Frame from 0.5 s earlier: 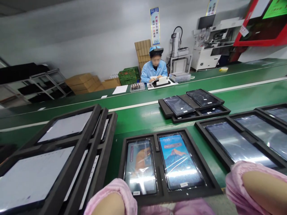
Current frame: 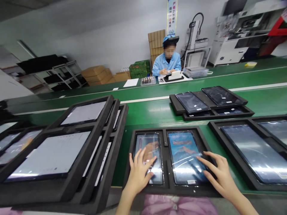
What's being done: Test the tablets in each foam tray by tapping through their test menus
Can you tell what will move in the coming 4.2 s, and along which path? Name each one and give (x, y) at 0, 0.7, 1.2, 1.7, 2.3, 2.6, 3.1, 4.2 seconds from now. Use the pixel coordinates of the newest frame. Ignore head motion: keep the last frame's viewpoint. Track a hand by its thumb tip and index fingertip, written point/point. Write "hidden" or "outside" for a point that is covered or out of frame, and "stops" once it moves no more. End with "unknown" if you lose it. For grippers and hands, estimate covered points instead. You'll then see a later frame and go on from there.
left hand: (153, 170)/(154, 158) (126, 161)/(130, 158) (135, 165)/(136, 156) (142, 178)/(143, 159) (133, 156)/(132, 147) (140, 171)/(133, 149) (133, 157)/(126, 148) (135, 159)/(136, 150)
right hand: (204, 169)/(197, 159) (201, 143)/(195, 140) unknown

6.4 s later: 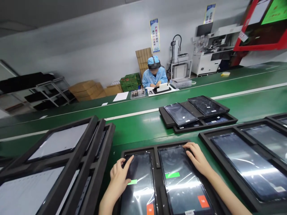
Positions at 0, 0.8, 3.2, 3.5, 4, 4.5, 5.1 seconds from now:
left hand: (123, 179)/(133, 158) (141, 164)/(151, 156) (145, 159)/(141, 149) (141, 150)/(143, 153) (147, 181)/(146, 153) (142, 185)/(146, 152) (145, 185)/(146, 152)

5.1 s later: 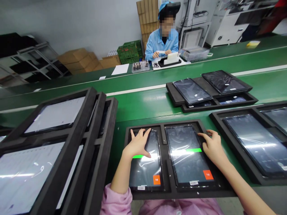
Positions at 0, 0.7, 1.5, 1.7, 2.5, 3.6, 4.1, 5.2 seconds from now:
left hand: (149, 156)/(150, 128) (159, 142)/(153, 132) (158, 138)/(152, 131) (157, 138)/(152, 131) (157, 138)/(151, 131) (123, 183)/(121, 173) (123, 171)/(122, 163) (124, 175)/(123, 162)
right hand: (205, 142)/(197, 135) (207, 143)/(199, 138) (207, 143)/(199, 136) (207, 143)/(199, 136) (206, 143)/(198, 136) (216, 160)/(216, 156) (198, 169)/(193, 159) (207, 145)/(202, 141)

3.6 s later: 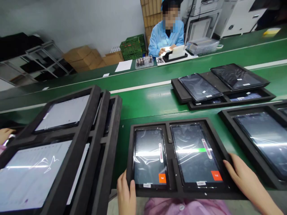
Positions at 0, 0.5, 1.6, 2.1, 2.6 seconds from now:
black foam tray with two tablets: (171, 156) (171, 150) stops
left hand: (129, 179)/(126, 169) (128, 167)/(127, 160) (129, 171)/(128, 159) (147, 156)/(139, 142) (160, 130)/(159, 124)
right hand: (224, 160)/(224, 156) (206, 169)/(200, 158) (214, 145)/(209, 140) (211, 137)/(203, 126) (211, 137)/(200, 126)

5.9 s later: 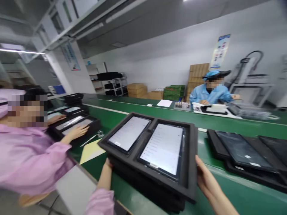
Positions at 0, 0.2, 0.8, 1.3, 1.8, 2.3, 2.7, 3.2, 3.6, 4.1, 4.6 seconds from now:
stack of black foam tablet trays: (147, 140) (148, 145) (199, 177) (209, 176) stops
right hand: (192, 156)/(188, 156) (205, 160)/(198, 162) outside (260, 200)/(240, 188) outside/(244, 197) outside/(258, 191) (276, 200)/(250, 188) (266, 207)/(243, 186) (263, 153)/(260, 165) (260, 149)/(250, 161) (275, 142)/(257, 156)

